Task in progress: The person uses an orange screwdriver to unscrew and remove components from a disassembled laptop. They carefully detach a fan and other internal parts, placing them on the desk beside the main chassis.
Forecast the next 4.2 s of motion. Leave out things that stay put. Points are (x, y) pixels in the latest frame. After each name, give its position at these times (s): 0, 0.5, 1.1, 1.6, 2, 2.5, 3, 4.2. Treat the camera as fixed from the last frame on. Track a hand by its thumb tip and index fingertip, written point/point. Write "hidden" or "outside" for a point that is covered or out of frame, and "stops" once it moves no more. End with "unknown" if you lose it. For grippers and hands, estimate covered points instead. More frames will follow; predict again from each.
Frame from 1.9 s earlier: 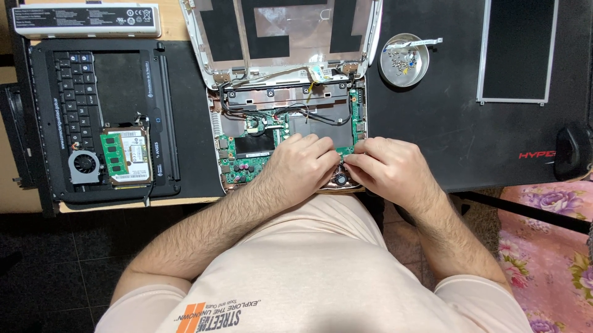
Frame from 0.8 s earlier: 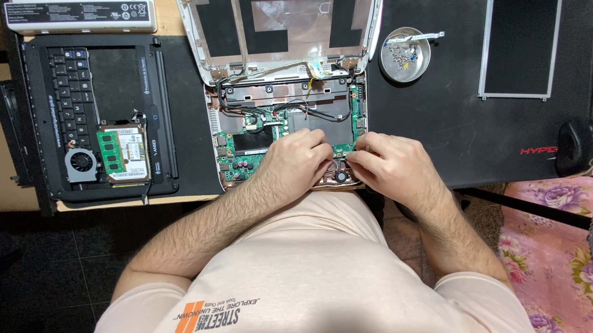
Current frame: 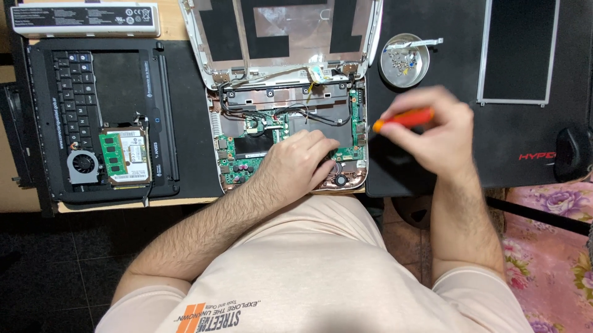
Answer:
orange screwdriver: (400, 120) (385, 74) (375, 73) (382, 78) (386, 72) (384, 72) stops
left hand: (333, 158)/(332, 149) (334, 159)/(333, 152) (335, 160)/(336, 145) (338, 162)/(342, 146) (339, 162)/(342, 147) (339, 162)/(342, 147) (339, 162)/(344, 146) (338, 161)/(358, 124)
right hand: (380, 125)/(386, 110) (375, 69)/(390, 53) (372, 54)/(371, 50) (385, 77)/(404, 59) (403, 60)/(396, 46) (396, 61)/(393, 53) (403, 51)/(386, 56) (405, 49)/(378, 48)

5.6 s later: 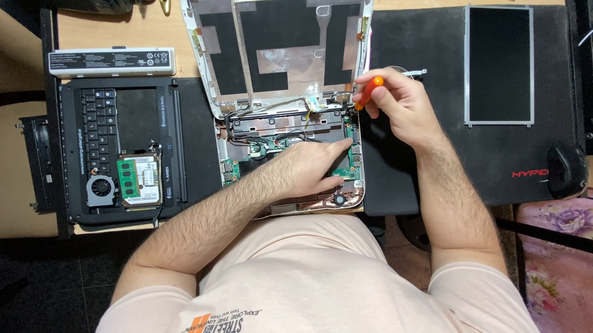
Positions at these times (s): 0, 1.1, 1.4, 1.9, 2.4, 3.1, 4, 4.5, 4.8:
orange screwdriver: (367, 94) (365, 147) (362, 159) (357, 165) (355, 180) (354, 175) (351, 170) (349, 157) (346, 160)
left hand: (340, 179)/(349, 139) (330, 184)/(331, 169) stops
right hand: (372, 87)/(359, 79) (383, 136)/(350, 148) (373, 151)/(351, 163) (364, 162)/(346, 172) (362, 191)/(357, 176) (372, 168)/(347, 168) (360, 168)/(346, 172) (356, 152)/(339, 151) (352, 154)/(335, 156)

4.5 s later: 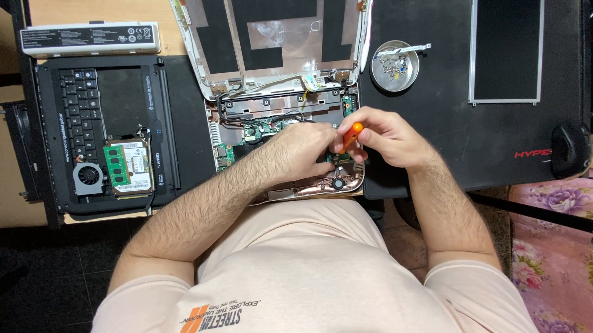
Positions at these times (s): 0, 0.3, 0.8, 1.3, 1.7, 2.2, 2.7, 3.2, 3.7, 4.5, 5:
orange screwdriver: (349, 139) (347, 142) (349, 143) (358, 160) (358, 151) (355, 138) (357, 138) (390, 93) (450, 44) (389, 45) (379, 66)
L-shaped green circuit board: (349, 110) (349, 110) (349, 110) (349, 110) (349, 110) (349, 110) (349, 110) (349, 110) (349, 110) (355, 124) (357, 129)
right hand: (357, 133)/(339, 132) (353, 136)/(335, 137) (355, 140)/(339, 142) (367, 170)/(352, 151) (370, 155)/(343, 147) (364, 134)/(346, 133) (368, 131)/(349, 133) (425, 74)/(404, 70) (437, 40)/(442, 42) (367, 56)/(384, 34) (360, 74)/(375, 57)

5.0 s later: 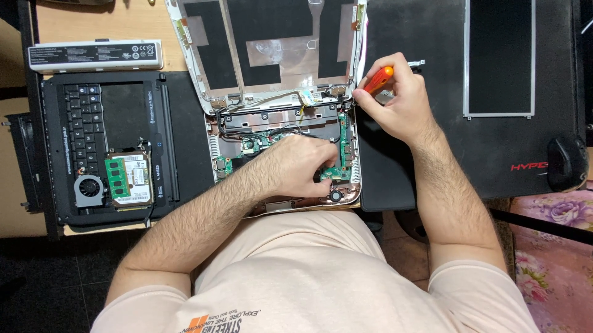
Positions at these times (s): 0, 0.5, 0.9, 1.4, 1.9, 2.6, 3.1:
orange screwdriver: (373, 83) (375, 84) (417, 58) (433, 45) (390, 83) (350, 97) (313, 131)
L-shaped green circuit board: (346, 150) (346, 154) (344, 155) (349, 152) (340, 147) (206, 176) (167, 195)
left hand: (327, 182)/(327, 166) (327, 187)/(328, 174) (326, 187)/(328, 173) (327, 183)/(329, 170) (335, 179)/(333, 162) (298, 178)/(290, 171) (252, 175)/(239, 156)
right hand: (355, 91)/(369, 75) (354, 90)/(369, 77) (401, 58)/(416, 52) (411, 54)/(416, 54) (360, 119)/(379, 104) (312, 138)/(337, 116) (287, 161)/(303, 149)

